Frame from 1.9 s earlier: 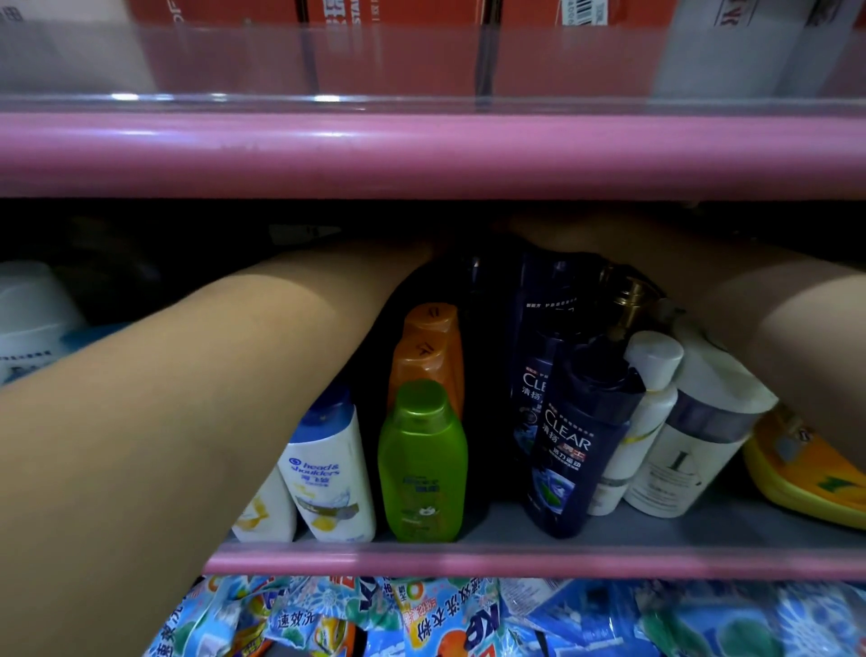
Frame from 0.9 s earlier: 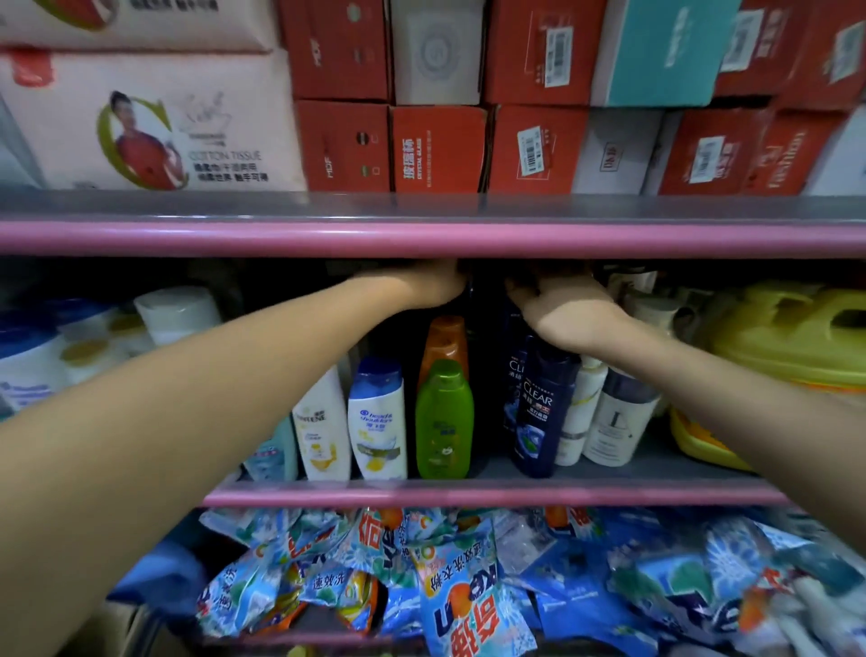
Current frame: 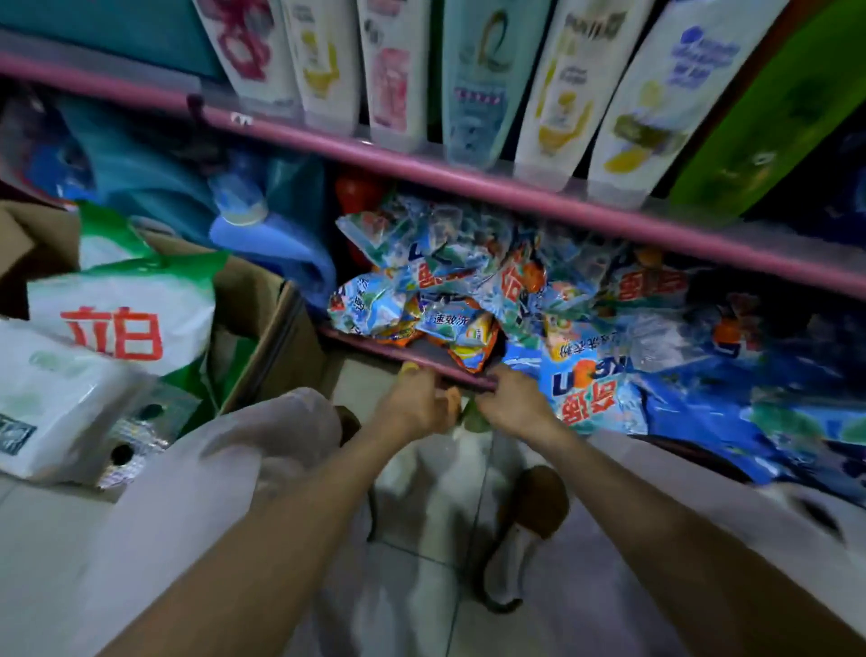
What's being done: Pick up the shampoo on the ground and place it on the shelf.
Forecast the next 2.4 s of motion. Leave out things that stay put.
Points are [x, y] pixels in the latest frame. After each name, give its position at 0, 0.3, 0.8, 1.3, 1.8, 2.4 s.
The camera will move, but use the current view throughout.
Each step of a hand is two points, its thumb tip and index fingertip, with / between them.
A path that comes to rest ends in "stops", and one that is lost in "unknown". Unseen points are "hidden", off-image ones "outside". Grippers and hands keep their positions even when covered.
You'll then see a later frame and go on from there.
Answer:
green shampoo bottle: [475, 416] [476, 405] [476, 414] [520, 428] hidden outside
orange shampoo bottle: [452, 404] [452, 396] [445, 401] [453, 386] [857, 91] [664, 365]
left hand: [450, 391]/[440, 387] [452, 399]/[449, 381] [446, 403]/[442, 394] [478, 346]/[475, 324] unknown
right hand: [475, 395]/[484, 382] [484, 419]/[489, 381] [477, 406]/[485, 388] [535, 374]/[543, 369] unknown

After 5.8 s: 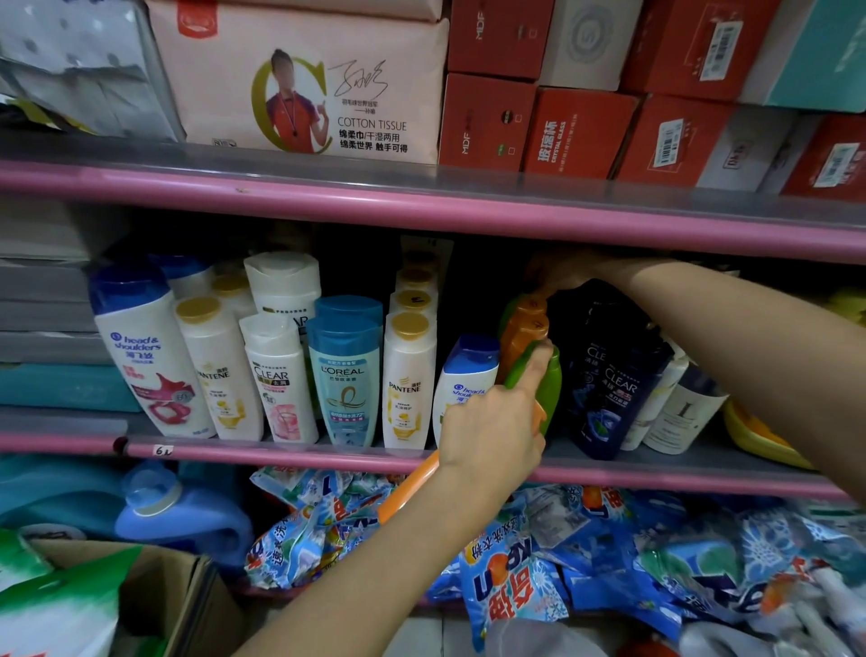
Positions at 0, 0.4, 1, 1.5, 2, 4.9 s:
orange shampoo bottle: [413, 488] [413, 488] [412, 488] [470, 530] [459, 570] [449, 536]
left hand: [537, 416]/[543, 325] [536, 417]/[543, 324] [534, 417]/[543, 324] [557, 419]/[544, 306] [553, 450]/[539, 347] [545, 489]/[537, 434]

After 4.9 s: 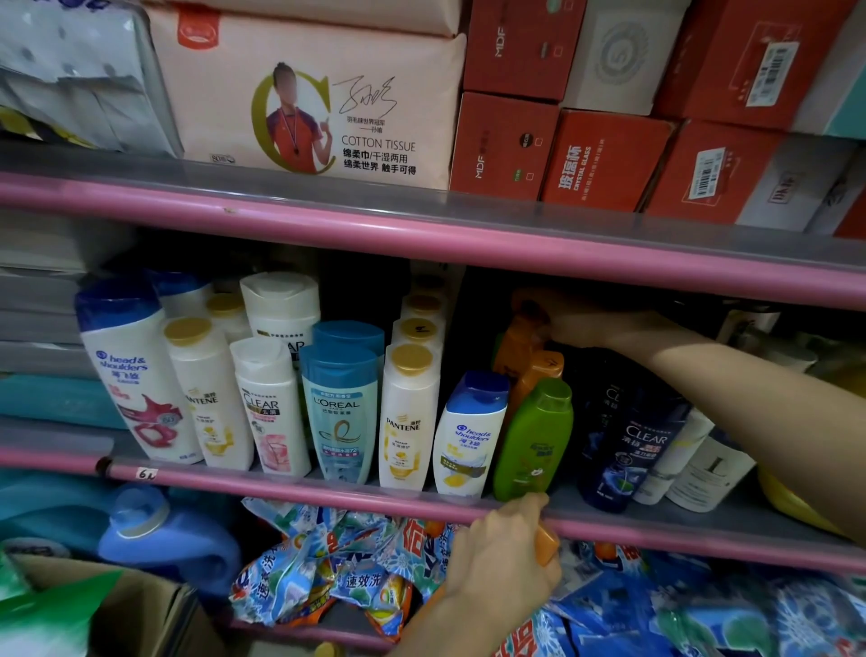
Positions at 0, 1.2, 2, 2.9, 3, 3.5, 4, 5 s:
orange shampoo bottle: [444, 593] [429, 606] [428, 607] [425, 610] [426, 612] [424, 616] [424, 614] [584, 481]
green shampoo bottle: [533, 440] [533, 440] [533, 440] [533, 440] [533, 440] [524, 421] [522, 406] [517, 363]
orange shampoo bottle: [534, 375] [534, 375] [530, 365] [519, 349] stops
left hand: [554, 546]/[547, 481] [552, 543]/[547, 484] [555, 547]/[548, 484] [548, 543]/[546, 482] [548, 543]/[546, 483] [546, 544]/[548, 484] [546, 542]/[546, 484] [672, 368]/[625, 379]

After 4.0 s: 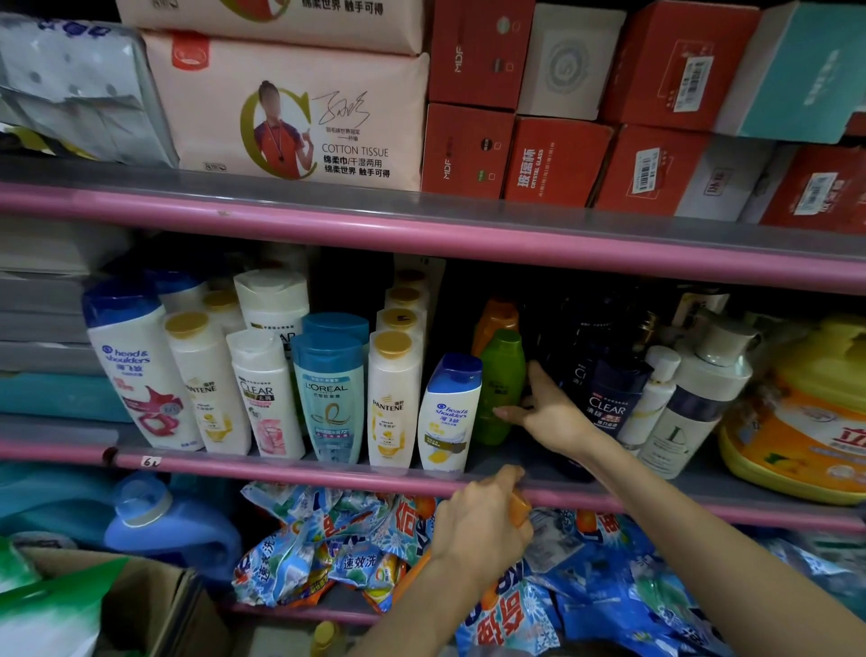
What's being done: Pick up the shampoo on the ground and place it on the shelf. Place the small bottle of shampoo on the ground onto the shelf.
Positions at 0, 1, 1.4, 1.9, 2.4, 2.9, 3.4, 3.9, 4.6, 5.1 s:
orange shampoo bottle: [413, 577] [542, 442] [511, 411] [506, 415] [500, 410] [498, 408] [497, 401] [499, 402] [506, 365] [506, 365]
green shampoo bottle: [499, 387] [497, 335] stops
left hand: [522, 508]/[522, 457] [618, 342]/[581, 354] [550, 376]/[536, 336] [522, 382]/[528, 341] [505, 376]/[529, 325] [504, 371]/[524, 321] [497, 360]/[518, 313] [500, 365]/[518, 321] [370, 560]/[377, 555] [319, 646]/[312, 619]
right hand: [493, 411]/[505, 373] [571, 407]/[537, 424] [497, 447]/[504, 408] [488, 455]/[516, 418] [489, 447]/[513, 423] [488, 442]/[511, 419] [487, 434]/[509, 409] [487, 439]/[508, 415] [382, 564]/[377, 559] [335, 654]/[328, 622]

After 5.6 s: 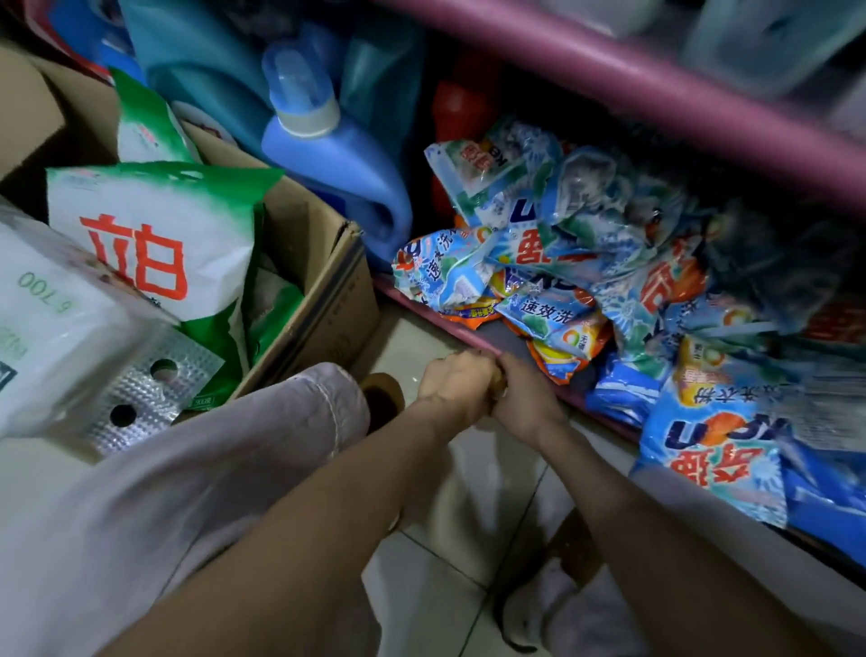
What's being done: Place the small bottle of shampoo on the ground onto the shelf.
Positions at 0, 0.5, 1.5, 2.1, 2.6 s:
small yellow shampoo bottle: [495, 385] outside hidden outside outside
left hand: [486, 393]/[489, 370] outside unknown
right hand: [483, 398]/[488, 363] [719, 527]/[774, 430] unknown

